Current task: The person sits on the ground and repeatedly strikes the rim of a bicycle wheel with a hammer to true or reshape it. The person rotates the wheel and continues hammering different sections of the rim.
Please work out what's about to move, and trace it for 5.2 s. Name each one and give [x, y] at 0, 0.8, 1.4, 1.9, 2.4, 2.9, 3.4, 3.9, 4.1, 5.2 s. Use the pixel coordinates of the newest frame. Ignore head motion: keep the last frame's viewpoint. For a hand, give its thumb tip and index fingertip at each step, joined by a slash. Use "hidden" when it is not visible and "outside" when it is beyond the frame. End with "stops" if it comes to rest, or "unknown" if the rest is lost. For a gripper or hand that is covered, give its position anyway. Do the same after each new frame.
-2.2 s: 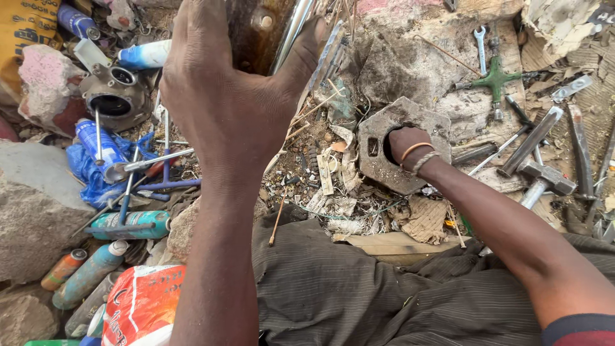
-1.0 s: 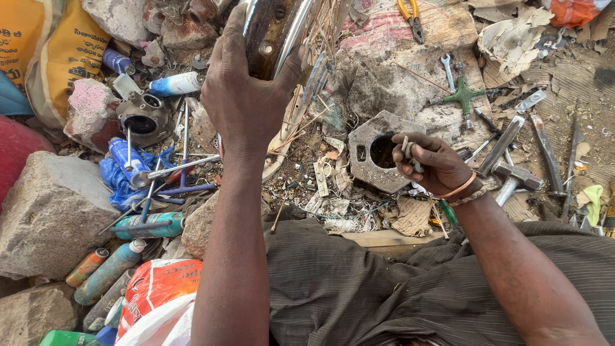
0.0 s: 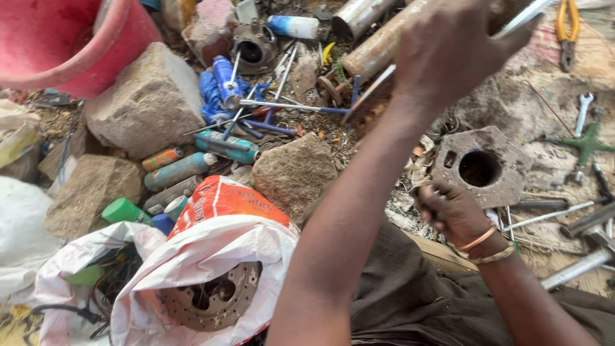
spoked metal wheel: [437, 67] [469, 48] [471, 51] [473, 52] [453, 32] [484, 111] [468, 141] [467, 144] [467, 141] [500, 154]
loose rusty spoke: [345, 185] [345, 185] [345, 185] [345, 185] [345, 185] [345, 185] [339, 161] [333, 135] [330, 123] [424, 226]
left hand: [530, 27]/[506, 7] outside unknown
right hand: [427, 190]/[421, 193] [438, 184]/[421, 186] [336, 1]/[315, 13] [500, 77]/[472, 74] [556, 188]/[522, 184] outside/[560, 186] [596, 189]/[586, 183] [464, 267]/[475, 271] [481, 261]/[487, 262] [451, 290]/[455, 271]

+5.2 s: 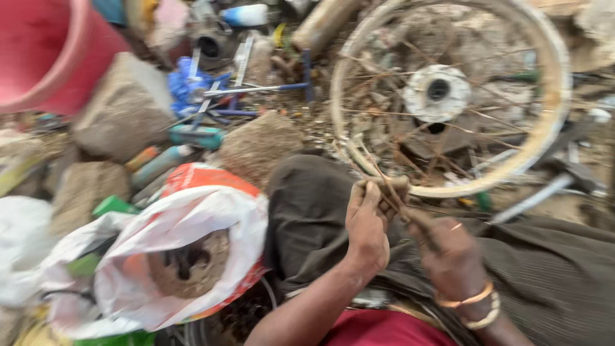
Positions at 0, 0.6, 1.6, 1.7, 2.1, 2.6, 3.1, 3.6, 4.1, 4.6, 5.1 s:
spoked metal wheel: [440, 94] [440, 94] [431, 103] [433, 102] [439, 110] stops
steel-handled hammer: [553, 187] [553, 187] [553, 187] [553, 187] [553, 187] [553, 187] [594, 155] [504, 103] [585, 115] outside [522, 83]
left hand: [369, 182]/[379, 183] [145, 249]/[150, 230] [335, 120]/[319, 106] [334, 122]/[320, 107] [344, 112]/[326, 99] [341, 106]/[324, 114] [351, 111]/[330, 119] [355, 111]/[334, 121] [340, 108]/[336, 127] [333, 113]/[333, 126] [335, 107]/[331, 113]
right hand: [413, 232]/[414, 213] [380, 260]/[378, 244] [522, 137]/[553, 125] [527, 139]/[559, 126] [524, 180]/[563, 167] [565, 183]/[566, 199] [594, 158]/[590, 160] [478, 166]/[483, 166] outside outside [473, 188]/[480, 196]

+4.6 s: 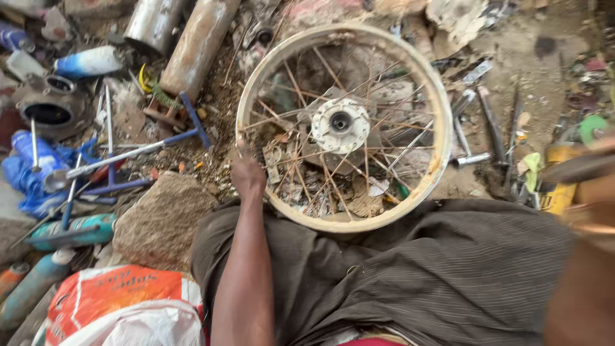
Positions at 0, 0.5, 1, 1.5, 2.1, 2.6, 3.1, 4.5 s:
steel-handled hammer: [596, 163] [411, 123] [379, 144] hidden hidden [608, 181] [475, 130] [602, 169]
left hand: [240, 145]/[246, 155] [240, 140]/[239, 143] [242, 142]/[247, 149] [244, 145]/[247, 151] [244, 140]/[250, 147] [247, 143]/[250, 149] [248, 140]/[249, 147] [242, 143]/[246, 153]
right hand: [562, 135]/[571, 134] [394, 191]/[402, 196] [364, 174]/[371, 170] [563, 89]/[569, 83] [598, 102]/[598, 94] [572, 144]/[579, 138] [435, 195]/[441, 195] [527, 179]/[535, 177]

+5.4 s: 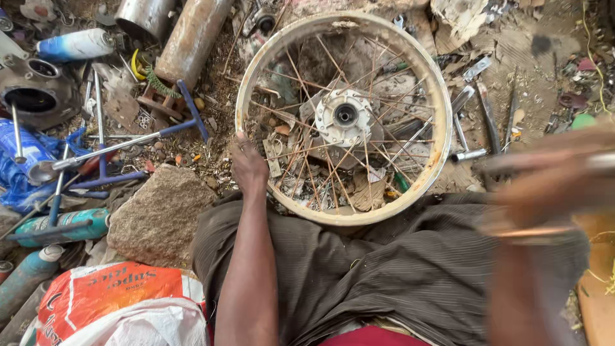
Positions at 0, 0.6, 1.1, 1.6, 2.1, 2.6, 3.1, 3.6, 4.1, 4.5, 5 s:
steel-handled hammer: [591, 161] [593, 163] [594, 164] [424, 125] [590, 135] [473, 135] [451, 141] [434, 138] [570, 148] [398, 135] [555, 138]
left hand: [242, 137]/[247, 148] [243, 135]/[251, 152] [238, 123]/[249, 142] [239, 115]/[243, 133] [246, 131]/[250, 147] [357, 143]/[362, 134] [234, 62]/[234, 59] [283, 150]/[242, 157] [241, 138]/[240, 149] [240, 138]/[241, 149] [239, 148]/[253, 167]
right hand: [515, 130]/[525, 126] [610, 113]/[612, 115] [521, 166]/[529, 163] [397, 182]/[400, 186] [515, 116]/[519, 119] [426, 172]/[434, 175] [418, 167]/[424, 165] [402, 169]/[408, 172] [497, 157]/[515, 157] [373, 163]/[390, 153] [424, 128]/[432, 132]

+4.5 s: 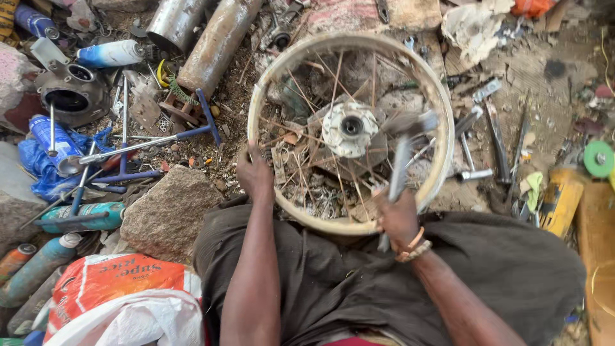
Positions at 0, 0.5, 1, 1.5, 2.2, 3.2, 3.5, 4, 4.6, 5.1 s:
steel-handled hammer: [402, 152] [554, 163] [606, 197] hidden hidden [405, 141] [595, 187] [463, 123] [488, 155] [401, 135]
left hand: [251, 145]/[252, 156] [250, 155]/[262, 174] [248, 128]/[253, 148] [255, 135]/[259, 153] [254, 125]/[255, 142] [253, 128]/[254, 145] [251, 126]/[255, 142] [254, 123]/[257, 140] [249, 163]/[234, 167] [251, 155]/[242, 156]
right hand: [375, 178]/[393, 168] [425, 147]/[433, 150] [567, 159]/[571, 162] [525, 193]/[528, 196] [538, 192]/[559, 192] [376, 183]/[375, 180] [559, 146]/[563, 153] [428, 181]/[438, 185] [448, 190]/[450, 191] [393, 167]/[390, 179]

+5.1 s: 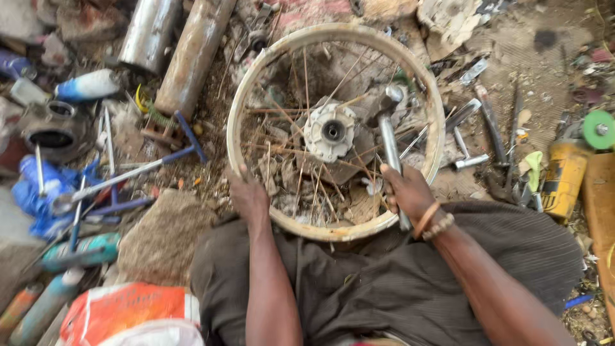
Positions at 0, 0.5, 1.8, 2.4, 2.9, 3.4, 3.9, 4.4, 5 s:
steel-handled hammer: [388, 130] [462, 117] [437, 130] [447, 126] [424, 124] [497, 101] [554, 98] hidden hidden
left hand: [241, 167]/[234, 169] [245, 168]/[247, 174] [364, 114]/[372, 112] [229, 154]/[236, 165] [234, 149]/[236, 161] [237, 144]/[234, 154] [242, 142]/[235, 154] [238, 145]/[234, 158] [236, 143]/[230, 159]
right hand: [384, 164]/[382, 176] [440, 165]/[440, 177] [424, 173]/[417, 186] [425, 176]/[408, 191] [421, 167]/[406, 183] [432, 146]/[422, 167] [475, 166]/[456, 181] [561, 170]/[549, 169] [558, 196]/[559, 194]

